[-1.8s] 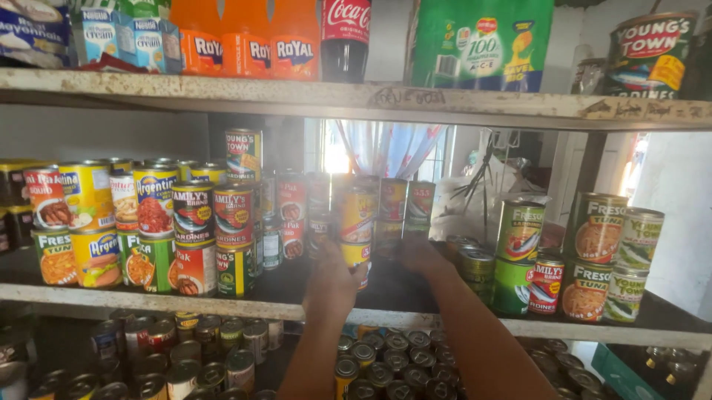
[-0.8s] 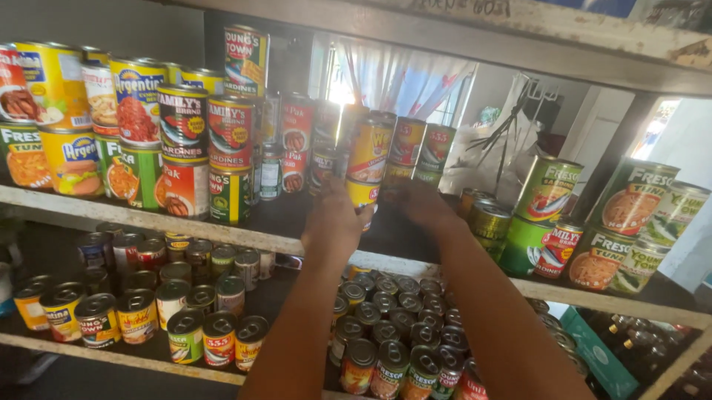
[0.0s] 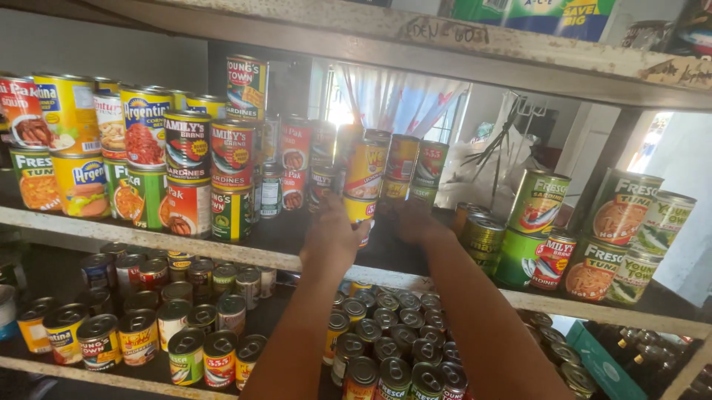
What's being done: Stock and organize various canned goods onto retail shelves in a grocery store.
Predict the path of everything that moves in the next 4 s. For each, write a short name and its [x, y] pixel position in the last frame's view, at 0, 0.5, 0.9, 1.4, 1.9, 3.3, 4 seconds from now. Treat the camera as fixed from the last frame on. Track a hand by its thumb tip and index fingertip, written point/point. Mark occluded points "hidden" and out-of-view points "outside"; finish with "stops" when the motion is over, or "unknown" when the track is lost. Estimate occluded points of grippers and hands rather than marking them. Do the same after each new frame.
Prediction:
yellow-orange labeled can: [365, 169] [366, 168] [367, 167] [369, 169] [377, 168] [453, 170] [451, 170]
yellow and red sardine can: [359, 218] [360, 217] [361, 216] [363, 218] [372, 215] [446, 203] [444, 202]
left hand: [369, 222]/[336, 203] [369, 221]/[337, 201] [370, 220]/[340, 204] [368, 222]/[344, 197] [377, 218]/[359, 199] [409, 249]/[406, 227] [368, 284]/[369, 265]
right hand: [392, 220]/[382, 203] [411, 213]/[409, 210] [410, 218]/[411, 213] [413, 217]/[412, 215] [403, 260]/[407, 256] [449, 223]/[445, 231] [447, 222]/[443, 232]

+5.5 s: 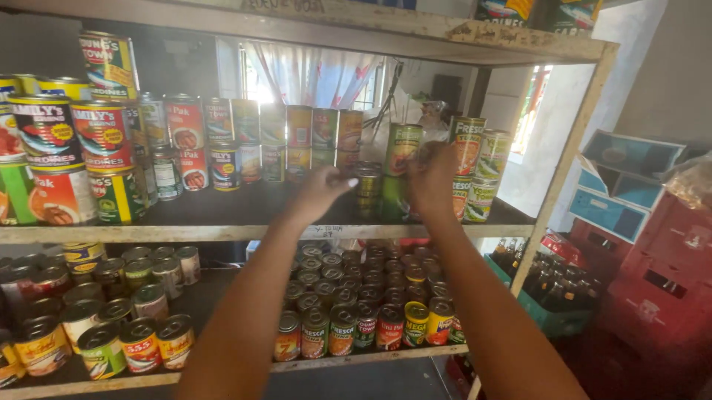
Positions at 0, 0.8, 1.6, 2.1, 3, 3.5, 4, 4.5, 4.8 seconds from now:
green Fresca sardines can: [404, 150] [400, 150] [305, 147] [252, 145] [263, 141] stops
bright green 555 sardines can: [397, 198] [395, 201] [303, 201] [254, 199] [265, 195] stops
dark green can: [367, 189] [310, 185] [184, 189] [180, 186] [175, 169] [312, 120] [334, 133] [327, 102] [313, 145]
yellow and black mackerel can: [366, 167] [366, 167] [366, 167] [366, 167] [359, 181] [329, 190] [327, 193] [325, 193] [360, 165]
left hand: [355, 184]/[340, 177] [324, 189]/[299, 176] [208, 192]/[169, 174] [207, 192]/[164, 172] [197, 184]/[150, 167] [319, 127]/[287, 93] [340, 142]/[312, 110] [330, 118]/[299, 89] [321, 154]/[290, 129]
right hand: [406, 167]/[421, 155] [390, 181]/[414, 161] [294, 179]/[327, 158] [279, 183]/[302, 160] [345, 191]/[375, 175] [318, 204]/[331, 177] [316, 208]/[328, 175] [318, 208]/[327, 175] [347, 176]/[364, 164]

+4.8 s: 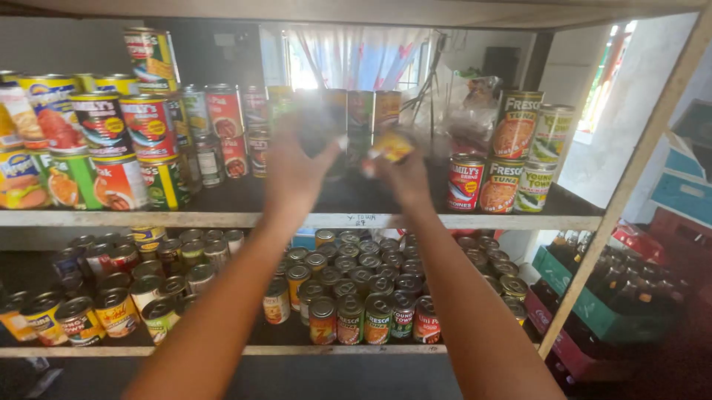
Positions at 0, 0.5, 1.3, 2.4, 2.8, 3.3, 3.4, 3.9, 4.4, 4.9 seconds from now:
green Fresca sardines can: [281, 122] [281, 122] [281, 122] [318, 132] [331, 130] [327, 126] [324, 127] stops
bright green 555 sardines can: [285, 186] [285, 186] [285, 186] [325, 184] [336, 181] [332, 175] stops
dark green can: [320, 133] [351, 179] [349, 185] [370, 180] [384, 176] [403, 170] [404, 169] [411, 164] [420, 163] [420, 162]
yellow and black mackerel can: [388, 151] [408, 134] [354, 136] [372, 131] [390, 127] [407, 124] [409, 125] [419, 123] [427, 122] [426, 121]
left hand: [342, 142]/[310, 116] [362, 182]/[338, 163] [364, 186]/[334, 162] [337, 185]/[318, 172] [344, 181]/[323, 168] [338, 177]/[320, 163] [337, 176]/[319, 161] [340, 176]/[320, 165] [339, 176]/[317, 164] [339, 176]/[319, 170]
right hand: [375, 163]/[395, 150] [394, 140]/[412, 136] [349, 156]/[364, 124] [359, 182]/[384, 155] [374, 176]/[405, 159] [395, 171]/[416, 154] [395, 169]/[410, 155] [398, 161]/[407, 165] [410, 163]/[418, 163] [420, 173]/[416, 167]

